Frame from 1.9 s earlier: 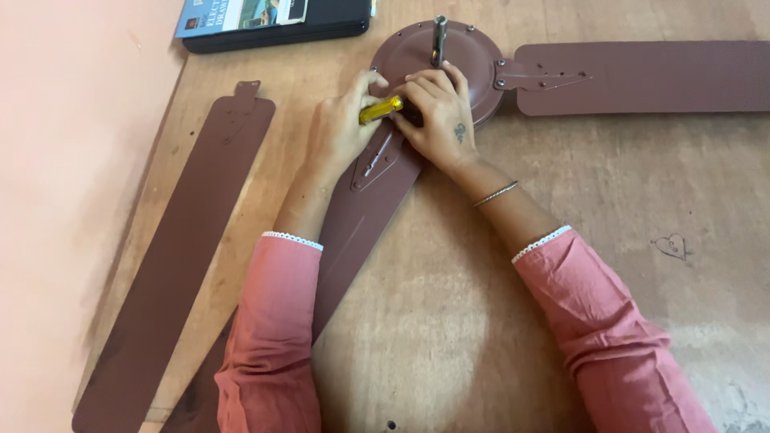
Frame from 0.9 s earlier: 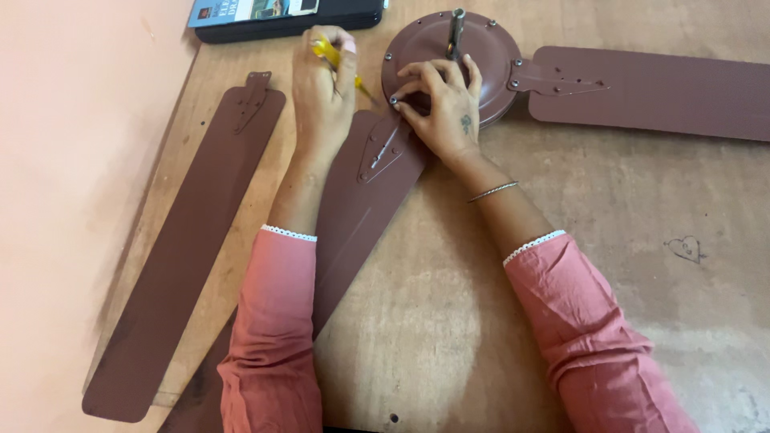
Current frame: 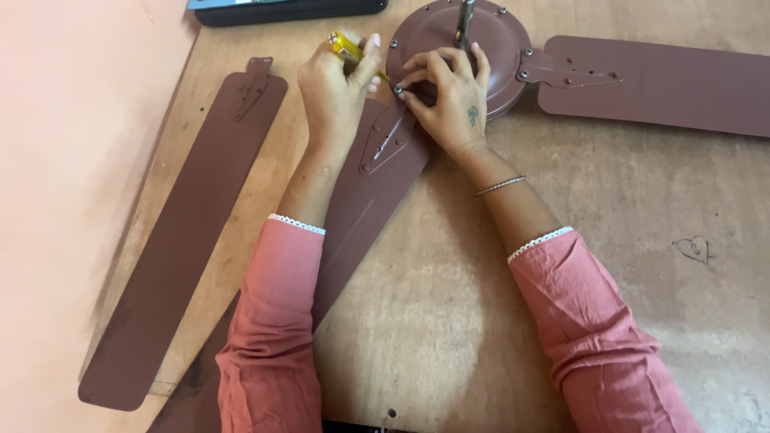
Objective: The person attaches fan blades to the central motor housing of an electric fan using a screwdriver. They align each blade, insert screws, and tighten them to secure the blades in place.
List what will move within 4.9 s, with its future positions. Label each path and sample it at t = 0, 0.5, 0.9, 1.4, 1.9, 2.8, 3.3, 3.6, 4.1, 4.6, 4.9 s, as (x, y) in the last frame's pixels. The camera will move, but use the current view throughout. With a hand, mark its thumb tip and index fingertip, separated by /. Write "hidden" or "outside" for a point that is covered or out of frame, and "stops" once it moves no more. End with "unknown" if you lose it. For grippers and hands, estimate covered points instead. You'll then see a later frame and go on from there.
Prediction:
yellow-handled screwdriver: (356, 55) (374, 42) (396, 16) (398, 20) (392, 16) hidden hidden hidden hidden (375, 28) (329, 44)
small silver screw: (399, 90) (402, 89) hidden hidden hidden hidden hidden hidden hidden hidden (407, 74)
left hand: (378, 38)/(370, 56) (394, 42)/outside (407, 34)/outside (410, 26)/outside (402, 25)/outside (396, 28)/(378, 4) (413, 41)/(387, 5) (423, 45)/outside (402, 41)/outside (385, 27)/(366, 11) (335, 53)/(323, 45)
right hand: (404, 91)/(411, 68) (404, 94)/(402, 75) (406, 94)/(411, 85) (404, 97)/(408, 88) (406, 95)/(407, 87) (408, 94)/(414, 87) (408, 97)/(411, 74) (408, 98)/(407, 70) (409, 95)/(409, 71) (403, 94)/(408, 78) (407, 74)/(418, 71)

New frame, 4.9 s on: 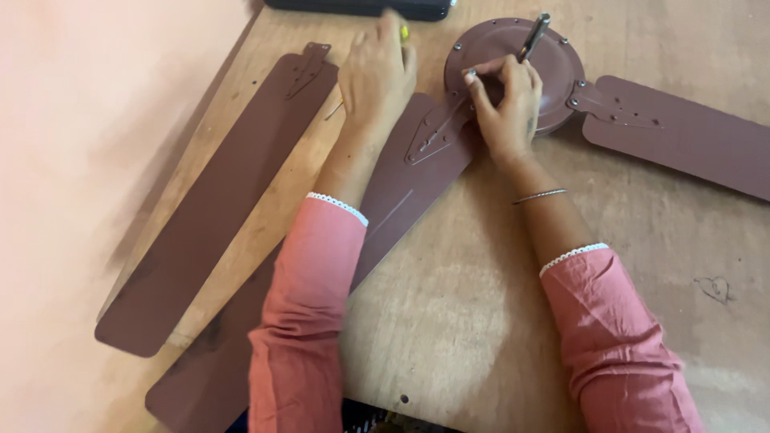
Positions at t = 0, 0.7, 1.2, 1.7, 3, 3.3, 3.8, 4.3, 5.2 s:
yellow-handled screwdriver: (403, 32) (396, 92) (401, 81) (401, 87) (403, 98) stops
brown fan blade: (296, 247) (278, 225) (280, 192) (283, 204) (293, 230) stops
small silver screw: (470, 75) (467, 75) (468, 79) (464, 81) (460, 90) stops
left hand: (406, 42)/(397, 33) (427, 96)/(397, 98) (431, 93)/(398, 91) (431, 98)/(397, 104) (433, 104)/(401, 110) stops
right hand: (470, 75)/(481, 73) (468, 78)/(472, 72) (471, 81)/(472, 74) (468, 82)/(468, 73) (464, 95)/(466, 93) (462, 95)/(468, 93) (464, 98)/(470, 95) (470, 98)/(469, 95) (462, 96)/(473, 87)

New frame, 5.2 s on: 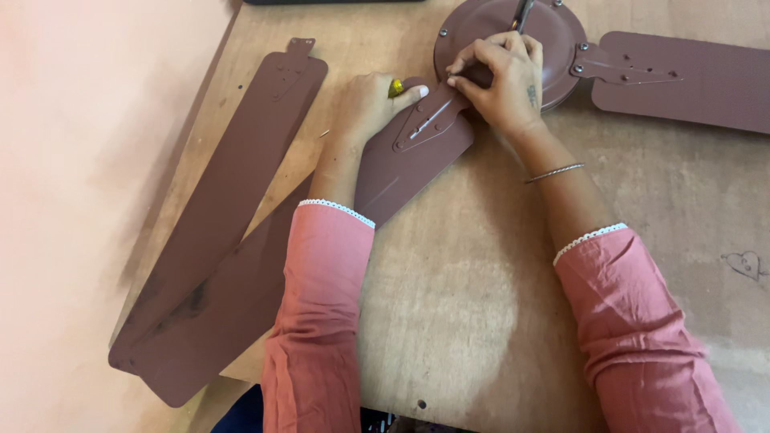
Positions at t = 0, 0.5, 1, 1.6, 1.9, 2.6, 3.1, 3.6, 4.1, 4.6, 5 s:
left hand: (424, 93)/(393, 100) (425, 92)/(391, 104) (426, 92)/(392, 102) (426, 92)/(394, 98) (418, 79)/(391, 73) (428, 72)/(410, 68) stops
right hand: (452, 81)/(462, 70) (446, 82)/(463, 75) (455, 81)/(461, 71) (464, 80)/(461, 76) (462, 81)/(462, 76) (464, 86)/(467, 80) (448, 81)/(461, 71) (461, 77)/(451, 65) (437, 90)/(458, 59) (458, 78)/(457, 70) (448, 77)/(460, 49)

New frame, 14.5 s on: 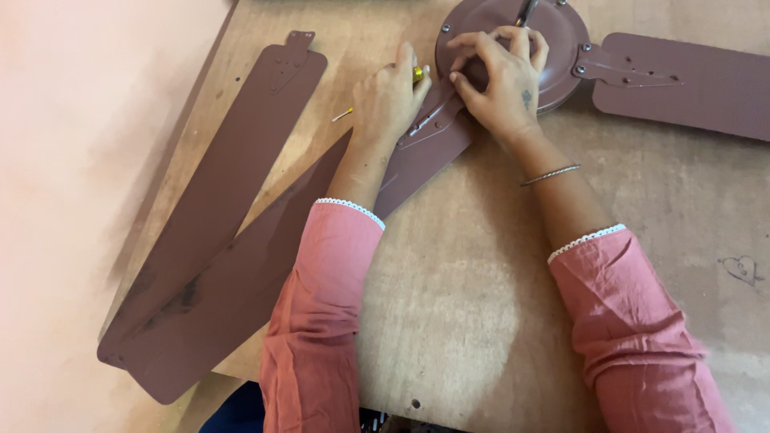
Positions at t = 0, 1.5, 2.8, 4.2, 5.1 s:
yellow-handled screwdriver: (386, 91) (388, 93) (239, 125) (262, 127) (234, 41)
brown fan blade: (288, 236) (288, 236) (288, 236) (350, 283) (419, 313)
brown fan blade: (214, 200) (214, 200) (214, 200) (219, 193) outside
round brown fan motor housing with blade: (513, 51) (513, 51) (514, 56) (512, 89) (507, 111)
small silver screw: (451, 73) (493, 140) stops
left hand: (427, 69)/(409, 62) (429, 71)/(410, 63) (303, 107)/(256, 94) (306, 113)/(298, 82) (341, 34)/outside
right hand: (458, 78)/(456, 45) (462, 51)/(464, 48) (537, 38)/(569, 2) (522, 40)/(528, 27) (505, 30)/(516, 26)

